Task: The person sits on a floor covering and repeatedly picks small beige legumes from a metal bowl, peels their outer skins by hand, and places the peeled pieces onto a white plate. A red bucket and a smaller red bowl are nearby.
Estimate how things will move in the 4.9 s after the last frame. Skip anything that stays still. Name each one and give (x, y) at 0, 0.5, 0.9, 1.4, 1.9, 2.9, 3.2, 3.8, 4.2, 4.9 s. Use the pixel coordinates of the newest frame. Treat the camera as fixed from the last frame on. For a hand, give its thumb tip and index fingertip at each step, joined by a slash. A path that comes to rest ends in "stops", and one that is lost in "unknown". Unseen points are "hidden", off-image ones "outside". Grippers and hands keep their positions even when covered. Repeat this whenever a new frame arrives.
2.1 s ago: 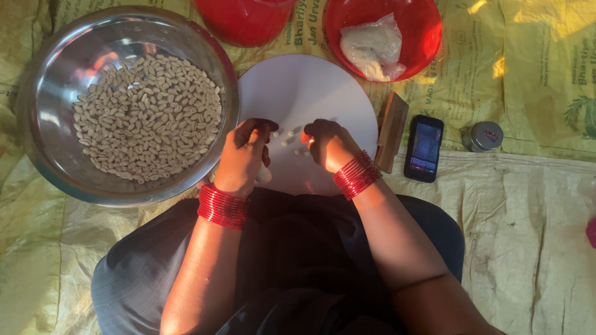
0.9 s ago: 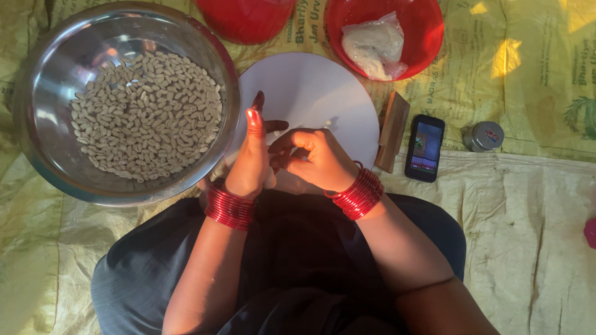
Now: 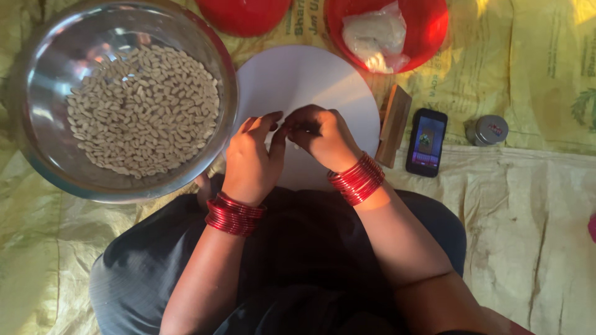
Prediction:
lump of pale dough: hidden hidden hidden (279, 168) (270, 181) (264, 171) (266, 171) (272, 171) (275, 171) hidden
left hand: (281, 134)/(278, 117) (277, 131)/(279, 122) (281, 135)/(292, 111) (281, 124)/(285, 122) (286, 134)/(291, 137) (272, 130)/(280, 123) (281, 141)/(266, 137) (265, 115)/(268, 102) (256, 118)/(262, 91) (289, 131)/(298, 110)
right hand: (294, 134)/(289, 126) (298, 128)/(290, 121) (303, 122)/(303, 113) (296, 125)/(295, 119) (288, 143)/(288, 117) (321, 101)/(315, 96) (316, 125)/(321, 116) (294, 142)/(290, 140) (271, 153)/(269, 136) (308, 110)/(309, 104)

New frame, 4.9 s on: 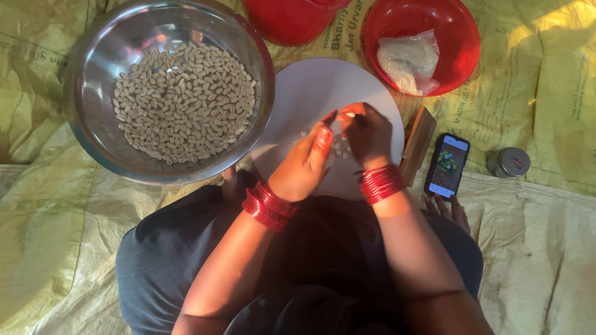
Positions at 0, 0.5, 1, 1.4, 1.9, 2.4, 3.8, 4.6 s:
lump of pale dough: hidden hidden (320, 169) (312, 166) (301, 174) (296, 173) hidden hidden
left hand: (327, 133)/(334, 115) (327, 129)/(330, 114) (332, 129)/(342, 124) (320, 119)/(333, 123) (332, 144)/(339, 142) (328, 144)/(327, 146) (309, 115)/(305, 97) (319, 113)/(304, 96)
right hand: (340, 116)/(341, 111) (343, 130)/(345, 115) (342, 129)/(348, 122) (336, 133)/(331, 121) (341, 144)/(346, 111) (339, 147)/(353, 131) (310, 151)/(309, 144) (352, 122)/(346, 112)

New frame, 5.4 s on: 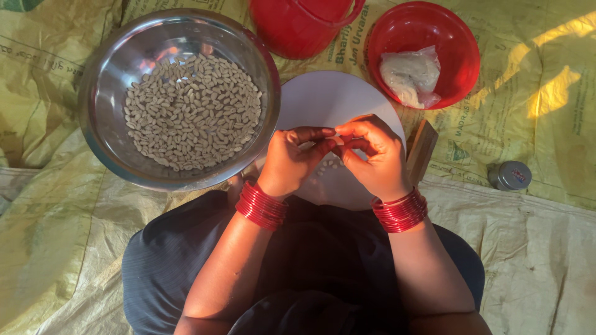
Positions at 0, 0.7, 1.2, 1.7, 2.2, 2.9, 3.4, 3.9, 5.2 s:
left hand: (332, 142)/(333, 133) (334, 151)/(342, 153) (320, 146)/(334, 148) (330, 143)/(332, 139) (333, 143)/(336, 132) (325, 134)/(325, 126) (331, 148)/(319, 144) (326, 152)/(312, 149) (298, 119)/(323, 118)
right hand: (342, 148)/(341, 131) (359, 156)/(358, 150) (382, 144)/(367, 149) (366, 145)/(356, 150) (349, 137)/(345, 135) (376, 123)/(369, 115) (350, 132)/(355, 127) (337, 145)/(335, 143) (319, 166)/(313, 150)

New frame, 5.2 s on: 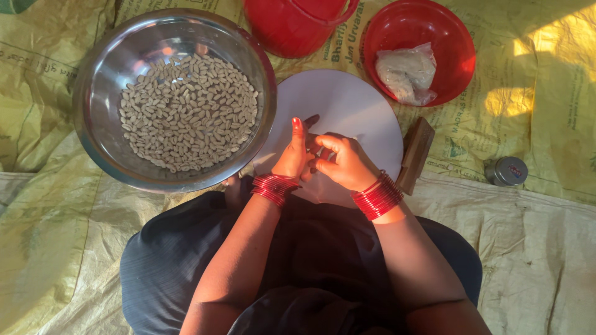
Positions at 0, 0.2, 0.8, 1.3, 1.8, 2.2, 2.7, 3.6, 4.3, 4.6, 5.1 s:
left hand: (294, 118)/(318, 118) (293, 119)/(311, 111) (336, 142)/(327, 128) (330, 136)/(335, 122) (331, 134)/(333, 120) (334, 145)/(342, 142) (329, 145)/(328, 150) (308, 137)/(310, 129) (303, 117)/(309, 114) (326, 129)/(320, 99) (346, 145)/(324, 109)
right hand: (316, 164)/(309, 148) (315, 163)/(309, 152) (360, 118)/(361, 111) (342, 131)/(342, 121) (345, 134)/(349, 126) (335, 149)/(338, 123) (328, 157)/(329, 138) (364, 120)/(359, 115) (328, 148)/(322, 143) (316, 159)/(312, 144) (360, 114)/(362, 112)

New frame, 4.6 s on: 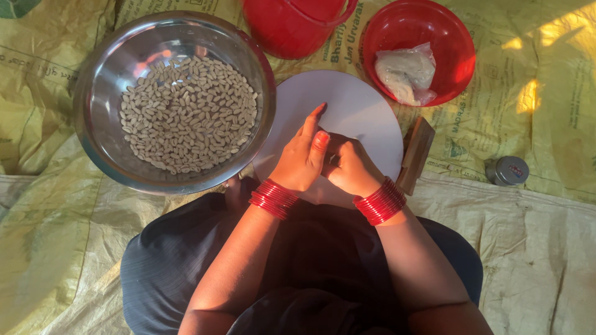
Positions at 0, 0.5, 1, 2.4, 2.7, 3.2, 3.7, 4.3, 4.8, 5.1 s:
left hand: (326, 132)/(320, 101) (346, 147)/(323, 110) (329, 138)/(330, 123) (319, 135)/(318, 144) (302, 145)/(303, 144) (302, 149)/(299, 148) (303, 143)/(298, 144) (314, 144)/(317, 139) (314, 137)/(317, 143) (315, 136)/(315, 148)
right hand: (317, 161)/(312, 146) (360, 115)/(362, 113) (340, 136)/(338, 129) (341, 135)/(341, 136) (339, 139)/(336, 134) (335, 146)/(335, 145) (317, 150)/(320, 146) (329, 141)/(324, 135) (328, 143)/(321, 134) (323, 141)/(323, 136)

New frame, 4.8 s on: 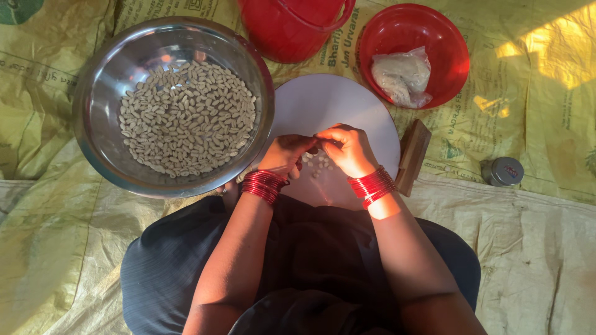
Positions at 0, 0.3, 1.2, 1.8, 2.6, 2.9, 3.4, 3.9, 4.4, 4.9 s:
left hand: (313, 138)/(316, 143) (313, 136)/(313, 148) (316, 154)/(312, 147) (297, 161)/(294, 158) (310, 131)/(315, 148) (312, 136)/(314, 148) (311, 133)/(316, 142) (301, 156)/(290, 160) (288, 123)/(302, 137) (296, 122)/(310, 146)
right hand: (326, 143)/(319, 135) (322, 142)/(321, 136) (331, 136)/(329, 136) (330, 142)/(333, 138) (318, 141)/(320, 139) (316, 142)/(313, 134) (316, 141)/(311, 132) (304, 166)/(308, 162) (303, 153)/(300, 155) (331, 136)/(325, 132)

